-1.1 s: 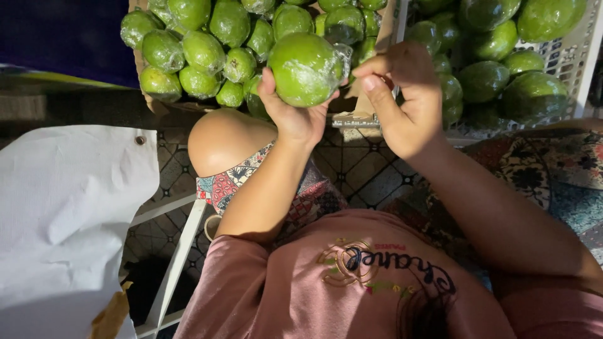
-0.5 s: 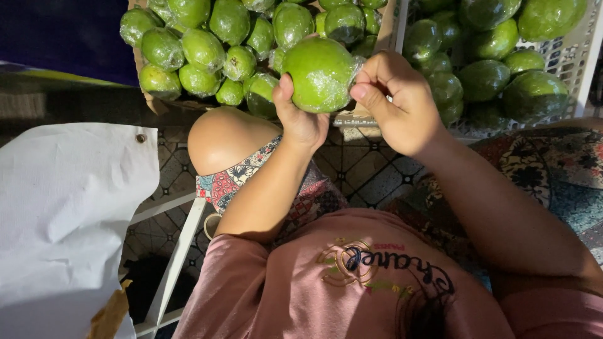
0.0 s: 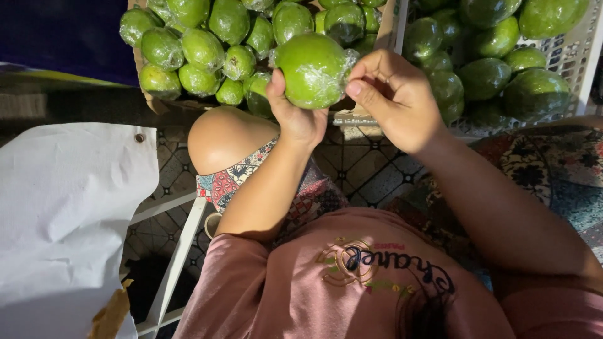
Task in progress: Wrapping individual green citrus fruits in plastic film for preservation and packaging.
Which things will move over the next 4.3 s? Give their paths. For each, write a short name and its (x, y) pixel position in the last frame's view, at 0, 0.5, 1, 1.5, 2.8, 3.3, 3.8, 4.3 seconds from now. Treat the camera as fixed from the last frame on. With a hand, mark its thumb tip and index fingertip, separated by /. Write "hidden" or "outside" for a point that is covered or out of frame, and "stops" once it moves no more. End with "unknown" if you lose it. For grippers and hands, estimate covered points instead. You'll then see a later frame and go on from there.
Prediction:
green citrus fruit: (310, 71) (306, 64) (309, 67) (329, 68) (340, 76) (336, 69) (331, 66) (327, 62)
clear plastic film: (345, 72) (337, 76) (348, 71) (364, 69) (370, 85) (380, 69) (379, 68) (373, 68)
left hand: (277, 75)/(306, 49) (267, 68)/(309, 46) (278, 72)/(304, 49) (294, 70)/(321, 45) (339, 102)/(330, 39) (339, 96)/(325, 37) (338, 94)/(313, 34) (339, 88)/(303, 34)
right hand: (350, 87)/(353, 86) (354, 94)/(357, 103) (335, 112)/(365, 82) (373, 77)/(380, 82) (383, 75)/(398, 64) (413, 64)/(421, 77) (400, 78)/(412, 78) (409, 68)/(440, 14)

